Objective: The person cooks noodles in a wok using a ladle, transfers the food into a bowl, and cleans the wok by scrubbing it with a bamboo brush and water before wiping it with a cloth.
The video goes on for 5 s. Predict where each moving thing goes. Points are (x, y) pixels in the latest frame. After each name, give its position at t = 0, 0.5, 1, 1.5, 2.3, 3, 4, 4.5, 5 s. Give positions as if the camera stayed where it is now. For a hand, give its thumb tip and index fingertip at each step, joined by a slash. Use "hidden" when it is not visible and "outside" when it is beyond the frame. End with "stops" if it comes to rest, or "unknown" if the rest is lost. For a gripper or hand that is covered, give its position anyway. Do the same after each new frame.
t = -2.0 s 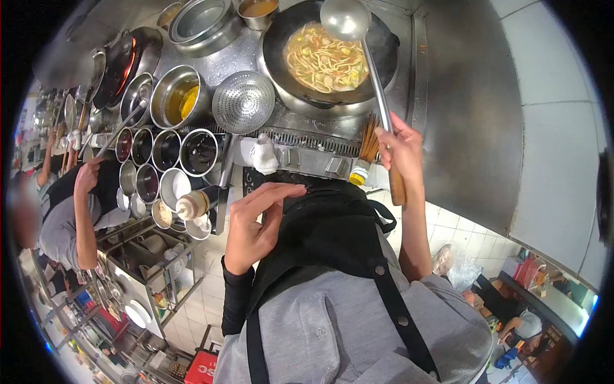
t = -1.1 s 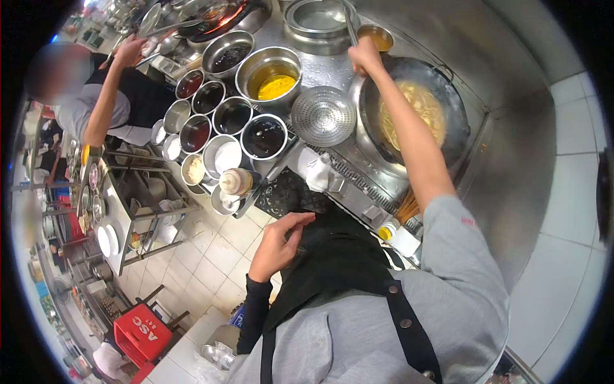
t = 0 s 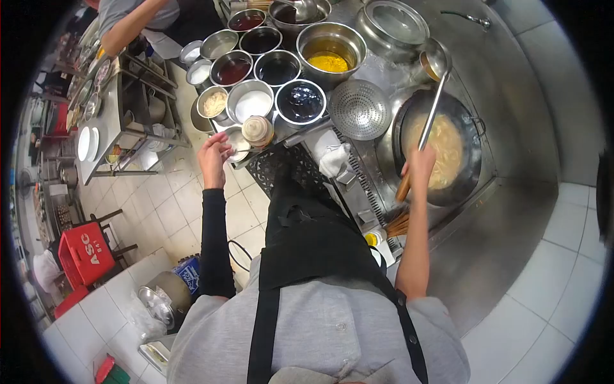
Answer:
long steel ladle with wooden handle: (434, 108) (321, 127) (279, 133) (273, 138) (279, 135) (275, 134) (455, 199) (443, 190) (441, 184)
small metal seasoning spoon: (242, 151) (242, 151) (238, 133) (232, 117) (238, 126) (238, 151) hidden hidden hidden
left hand: (221, 143)/(224, 133) (228, 121)/(231, 121) (232, 119)/(233, 122) (227, 111)/(229, 114) (233, 120)/(234, 121) (228, 118)/(229, 118) (366, 204)/(379, 206) (323, 196)/(330, 196) (311, 195)/(312, 189)
right hand: (413, 146)/(415, 148) (342, 188)/(340, 173) (302, 170)/(304, 159) (284, 168)/(290, 173) (300, 174)/(303, 166) (296, 164)/(292, 161) (431, 218)/(428, 221) (424, 209)/(419, 212) (419, 199)/(416, 202)

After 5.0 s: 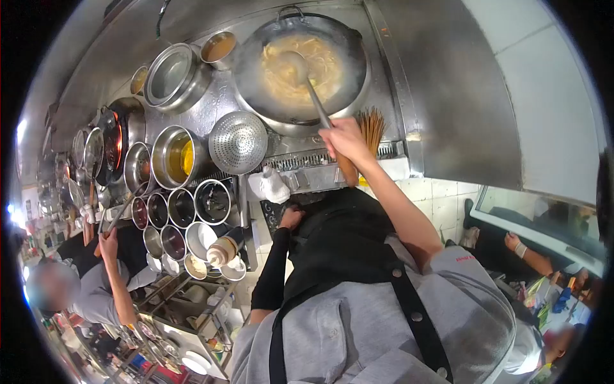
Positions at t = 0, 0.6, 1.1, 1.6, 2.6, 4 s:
long steel ladle with wooden handle: (316, 101) (323, 106) (319, 97) (318, 93) (340, 100) (327, 95)
left hand: (304, 214)/(300, 209) (311, 209)/(303, 205) (286, 233)/(287, 231) (273, 228)/(275, 225) (245, 226)/(246, 221) (276, 219)/(279, 215)
right hand: (324, 133)/(326, 139) (337, 141)/(340, 145) (327, 130)/(329, 136) (317, 121)/(319, 127) (340, 132)/(342, 136) (342, 135)/(341, 127)

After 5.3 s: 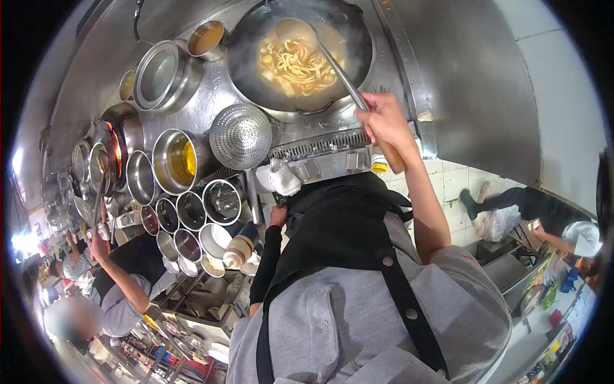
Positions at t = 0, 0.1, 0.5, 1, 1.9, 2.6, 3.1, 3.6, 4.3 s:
long steel ladle with wooden handle: (338, 70) (339, 61) (302, 73) (364, 70) (346, 85) (355, 86) (340, 88) (337, 65) (353, 83)
left hand: (285, 206)/(287, 204) (286, 206)/(287, 204) (287, 206)/(289, 204) (288, 206)/(291, 203) (293, 209)/(295, 205) (292, 208)/(295, 204) (293, 208)/(294, 205) (224, 217)/(221, 209) (192, 228)/(188, 223)
right hand: (357, 112)/(354, 112) (351, 97)/(349, 94) (328, 112)/(327, 106) (376, 116)/(377, 110) (369, 123)/(366, 124) (375, 135)/(369, 124) (377, 147)/(371, 124) (348, 103)/(349, 101) (362, 124)/(358, 124)

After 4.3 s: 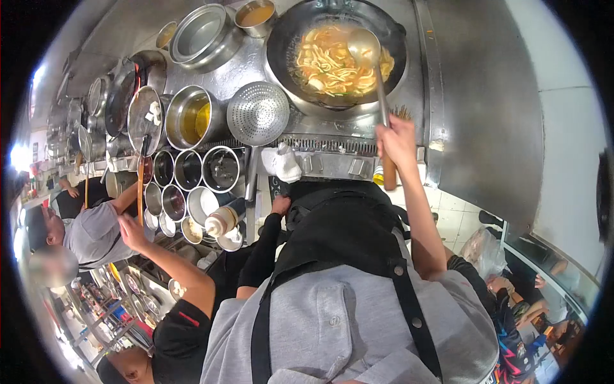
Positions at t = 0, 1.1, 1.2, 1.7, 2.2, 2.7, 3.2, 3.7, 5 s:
long steel ladle with wooden handle: (380, 89) (380, 87) (372, 82) (388, 76) (378, 71) (366, 50) (374, 57) (376, 74) (217, 62)
left hand: (183, 187)/(181, 182) (359, 199)/(355, 197) (359, 200)/(356, 197) (361, 201)/(358, 198) (364, 204)/(361, 200) (349, 212)/(350, 202) (333, 204)/(339, 181) (346, 217)/(353, 193) (286, 215)/(287, 197)
right hand: (378, 129)/(374, 128) (383, 127)/(387, 114) (380, 134)/(386, 119) (395, 137)/(401, 116) (387, 138)/(395, 116) (377, 133)/(387, 106) (377, 128)/(382, 106) (359, 142)/(364, 127) (242, 84)/(247, 82)

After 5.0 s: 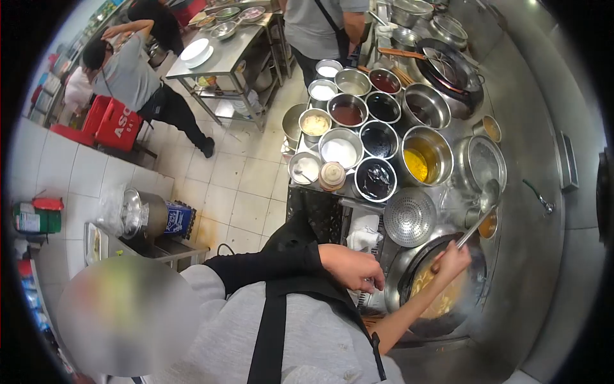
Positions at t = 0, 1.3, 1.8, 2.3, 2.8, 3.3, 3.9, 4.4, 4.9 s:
long steel ladle with wooden handle: (475, 227) (238, 92) (210, 84) (208, 51) (196, 16) (204, 3) outside stops
left hand: (370, 292)/(379, 289) (216, 177)/(230, 172) (181, 152)/(190, 147) (185, 95)/(194, 94) (178, 75)/(184, 76) (175, 62)/(179, 65) (179, 59)/(184, 62) (185, 53)/(190, 56) (185, 54)/(189, 57)
right hand: (452, 241)/(452, 244) (253, 149)/(258, 149) (220, 112)/(220, 112) (212, 69)/(212, 70) (196, 28)/(198, 28) (202, 10)/(204, 11) outside/(248, 2) outside outside

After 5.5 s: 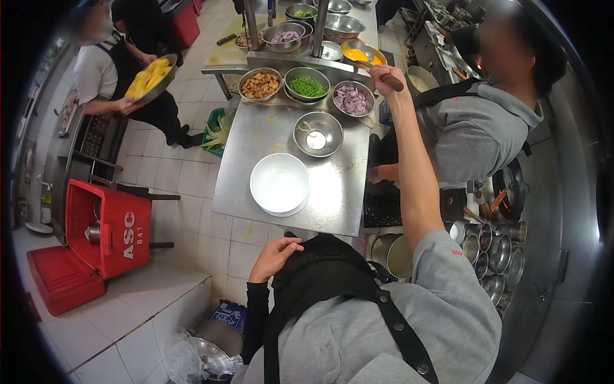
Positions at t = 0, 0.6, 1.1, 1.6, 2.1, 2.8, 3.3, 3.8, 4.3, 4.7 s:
long steel ladle with wooden handle: (371, 66) (378, 75) (414, 282) (458, 369) outside (490, 379) outside (490, 377) outside outside
left hand: (296, 244)/(301, 242) (302, 267)/(306, 265) (378, 333)/(376, 334) outside outside outside outside outside outside (472, 383)/outside
right hand: (379, 64)/(368, 65) (389, 79)/(377, 79) (417, 291)/(405, 290) outside/(446, 379) outside (486, 381)/(484, 382) outside (486, 378)/(485, 379) outside outside

